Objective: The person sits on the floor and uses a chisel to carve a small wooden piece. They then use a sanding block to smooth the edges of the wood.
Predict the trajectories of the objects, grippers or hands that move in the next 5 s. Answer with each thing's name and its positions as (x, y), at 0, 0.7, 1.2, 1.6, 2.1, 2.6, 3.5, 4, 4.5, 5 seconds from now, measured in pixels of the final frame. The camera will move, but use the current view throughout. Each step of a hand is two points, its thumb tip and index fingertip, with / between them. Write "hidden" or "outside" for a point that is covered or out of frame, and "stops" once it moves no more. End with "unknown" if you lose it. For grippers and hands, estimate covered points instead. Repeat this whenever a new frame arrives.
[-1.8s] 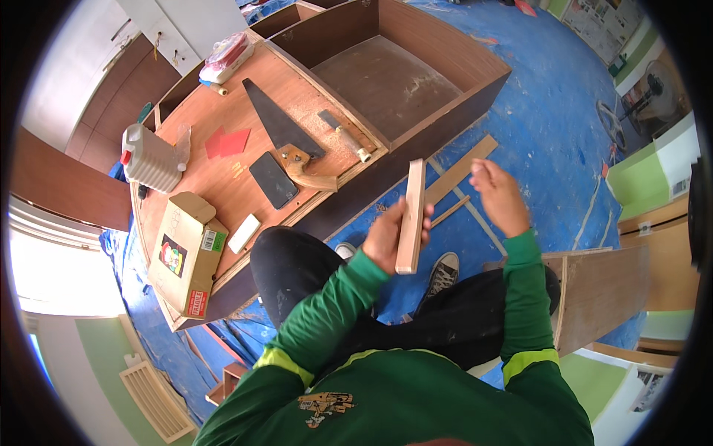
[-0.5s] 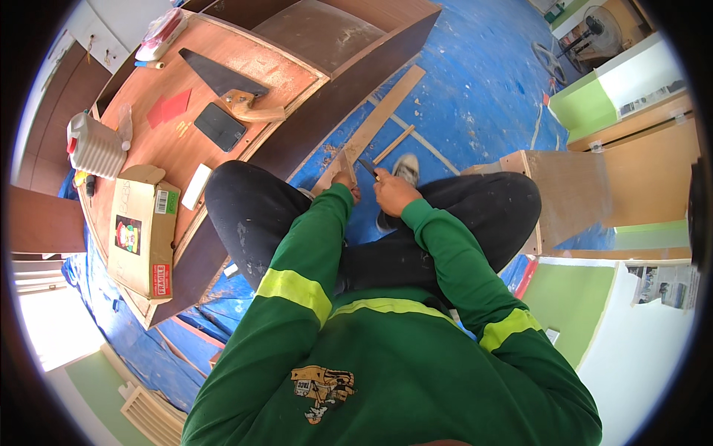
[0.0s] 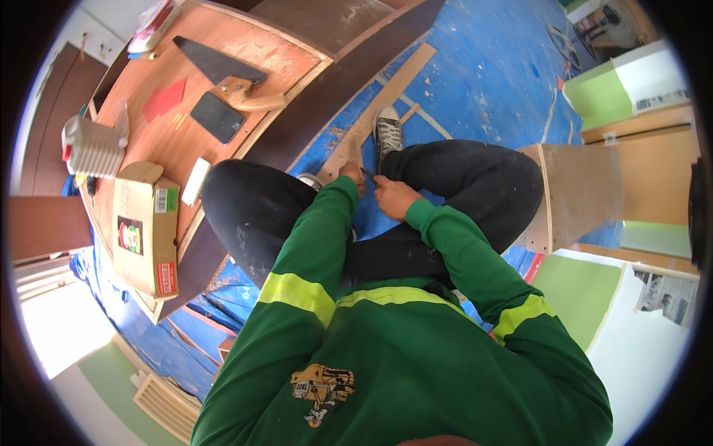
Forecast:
right hand: (377, 192)/(377, 181) (375, 188)/(373, 176) (372, 184)/(370, 175) (375, 184)/(373, 173) (373, 185)/(370, 175) (371, 181)/(368, 171) (374, 180)/(373, 168) (380, 178)/(377, 167) (375, 174)/(372, 162) (376, 173)/(374, 162)

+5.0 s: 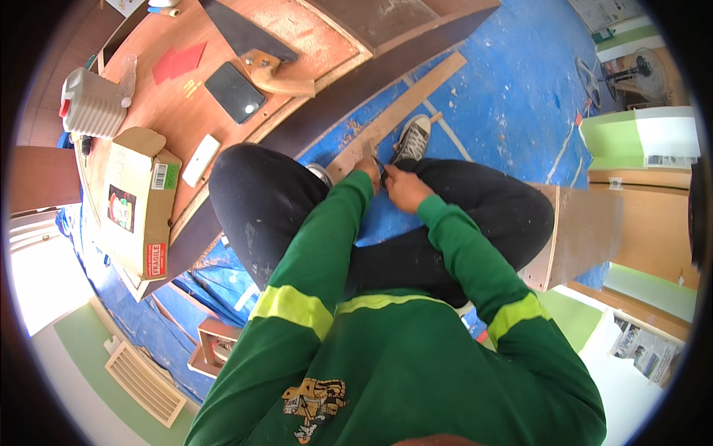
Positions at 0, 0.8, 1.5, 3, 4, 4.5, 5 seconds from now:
short plywood strip: (370, 154) (374, 157) (399, 150) (404, 97) (506, 54) (512, 98) (509, 112)
wood-handled chisel: (383, 172) (388, 169) (364, 65) (298, 47) stops
left hand: (369, 153)/(375, 164) (382, 168)/(386, 173) (409, 159)/(388, 162) (407, 118)/(399, 120) (229, 342)/(219, 342) (229, 332)/(222, 333) (204, 335)/(201, 338)
right hand: (389, 178)/(388, 166) (395, 180)/(392, 173) (371, 84)/(379, 71) (443, 96)/(457, 76) (515, 33)/(498, 27) (527, 77)/(509, 72) (520, 100)/(510, 93)

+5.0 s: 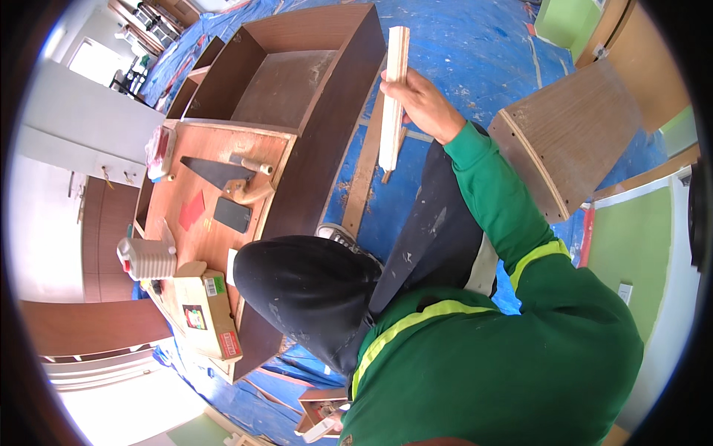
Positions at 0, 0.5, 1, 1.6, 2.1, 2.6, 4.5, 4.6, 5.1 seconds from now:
short plywood strip: (393, 98) (403, 124) (398, 167) (332, 184) (334, 180) (334, 175) (351, 156) (333, 157) (301, 186)
wood-handled chisel: (252, 164) (252, 164) (252, 164) (250, 166) (241, 182) (187, 194) stops
small wooden hand plane: (320, 429) (171, 239) (371, 155) (342, 179) (345, 174) (345, 169) (366, 154) (348, 154) (332, 180)
hand saw with wooden handle: (226, 178) (226, 178) (226, 178) (226, 178) (210, 178) (221, 180) (186, 217) stops
left hand: (305, 403)/(305, 407) (201, 263)/(192, 258) (377, 152)/(374, 140) (269, 153)/(263, 147) (251, 179)/(244, 170) (233, 183)/(222, 195) (206, 180)/(192, 180) (230, 170)/(232, 170) (299, 206)/(308, 194)
right hand: (384, 84)/(386, 82) (400, 119)/(402, 116) (395, 180)/(382, 167) (332, 168)/(326, 177) (333, 165)/(328, 173) (334, 159)/(329, 165) (350, 142)/(349, 149) (332, 143)/(330, 151) (310, 174)/(304, 168)

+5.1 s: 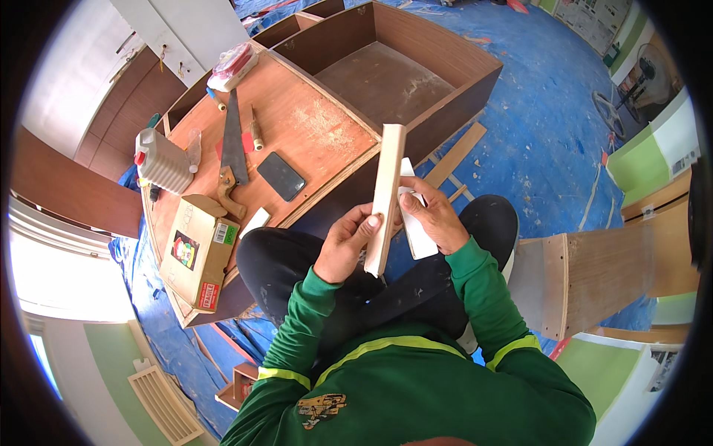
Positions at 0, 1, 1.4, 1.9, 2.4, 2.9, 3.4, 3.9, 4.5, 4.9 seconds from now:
short plywood strip: (385, 200) (350, 154) (355, 156) (356, 156) (359, 157) (367, 166) (360, 157) (357, 156) (358, 156) (365, 163)
small wooden hand plane: (414, 212) (446, 181) (367, 158) (350, 156) (353, 162) (338, 134) (327, 116) (321, 107) (321, 112) (338, 130)
left hand: (376, 218)/(384, 209) (347, 161)/(359, 164) (352, 168)/(370, 164) (355, 169)/(372, 158) (355, 171)/(371, 160) (361, 172)/(379, 168) (355, 172)/(377, 174) (355, 172)/(376, 175) (357, 172)/(374, 175) (361, 175)/(378, 171)
right hand: (401, 195)/(392, 183) (469, 171)/(442, 168) (371, 171)/(371, 139) (352, 169)/(358, 144) (358, 173)/(361, 150) (342, 149)/(351, 131) (328, 129)/(337, 111) (323, 120)/(332, 105) (325, 123)/(332, 106) (341, 141)/(343, 125)

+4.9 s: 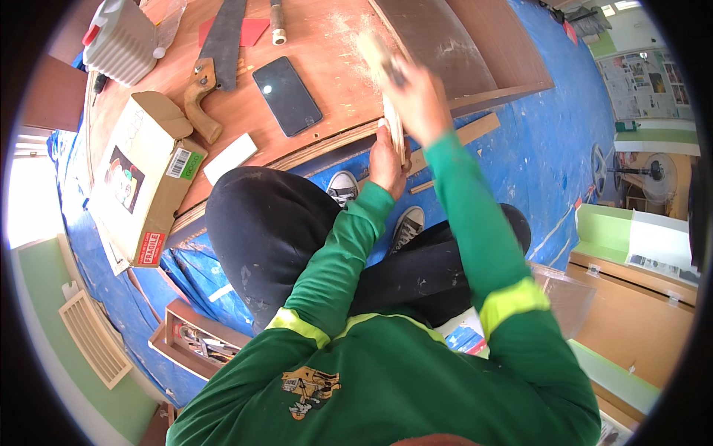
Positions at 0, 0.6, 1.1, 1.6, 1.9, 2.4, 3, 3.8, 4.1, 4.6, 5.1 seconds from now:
short plywood strip: (391, 114) (389, 106) (389, 106) (390, 110) (392, 103) (392, 103) (428, 77) (370, 76) (376, 84) (371, 98) (374, 92)
small wooden hand plane: (384, 65) (384, 44) (388, 54) (388, 61) (395, 95) (424, 44) (543, 143) (515, 120) (492, 120) (409, 101) (380, 103)
left hand: (380, 125)/(403, 130) (378, 125)/(399, 134) (380, 125)/(403, 133) (379, 125)/(402, 132) (382, 122)/(407, 124) (381, 121)/(399, 136) (439, 92)/(424, 71) (381, 99)/(368, 97) (364, 107)/(376, 107) (366, 115)/(389, 125) (369, 118)/(395, 116)
right hand: (384, 80)/(392, 61) (385, 59)/(397, 45) (388, 70)/(399, 62) (386, 76)/(400, 59) (392, 108)/(407, 85) (426, 43)/(429, 38) (555, 159)/(539, 137) (531, 133)/(506, 115) (504, 128)/(483, 112) (408, 114)/(424, 92) (381, 123)/(398, 98)

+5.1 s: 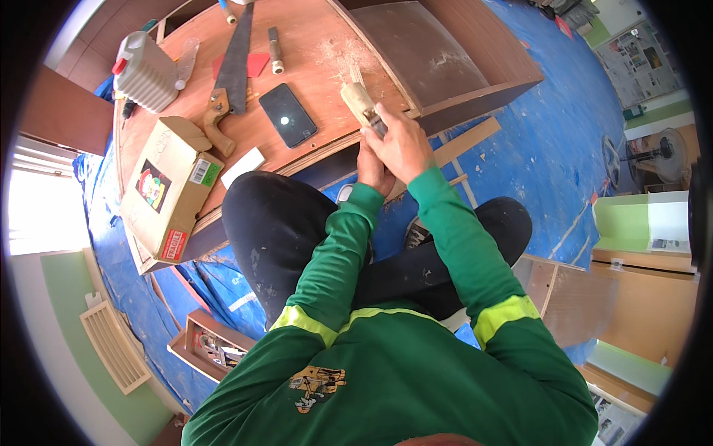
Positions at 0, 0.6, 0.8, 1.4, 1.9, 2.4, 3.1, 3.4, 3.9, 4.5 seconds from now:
short plywood strip: (364, 106) (371, 118) (373, 126) (371, 121) (371, 121) (372, 124) (369, 118) stops
small wooden hand plane: (367, 114) (380, 106) (373, 99) (355, 61) (359, 74) (364, 86) (357, 62) (372, 110) (375, 118) (544, 61)
left hand: (363, 129)/(386, 126) (366, 133)/(388, 139) (365, 133)/(387, 142) (364, 131)/(386, 143) (364, 132)/(385, 143) (363, 134)/(385, 142) (363, 131)/(382, 146) (363, 133)/(387, 136) (364, 135)/(387, 131) (365, 123)/(380, 144)
right hand: (368, 130)/(383, 107) (376, 118)/(391, 95) (372, 111)/(385, 90) (354, 80)/(370, 63) (357, 88)/(372, 71) (362, 95)/(374, 79) (358, 76)/(373, 61) (368, 115)/(382, 98) (371, 122)/(383, 104) (544, 68)/(549, 62)

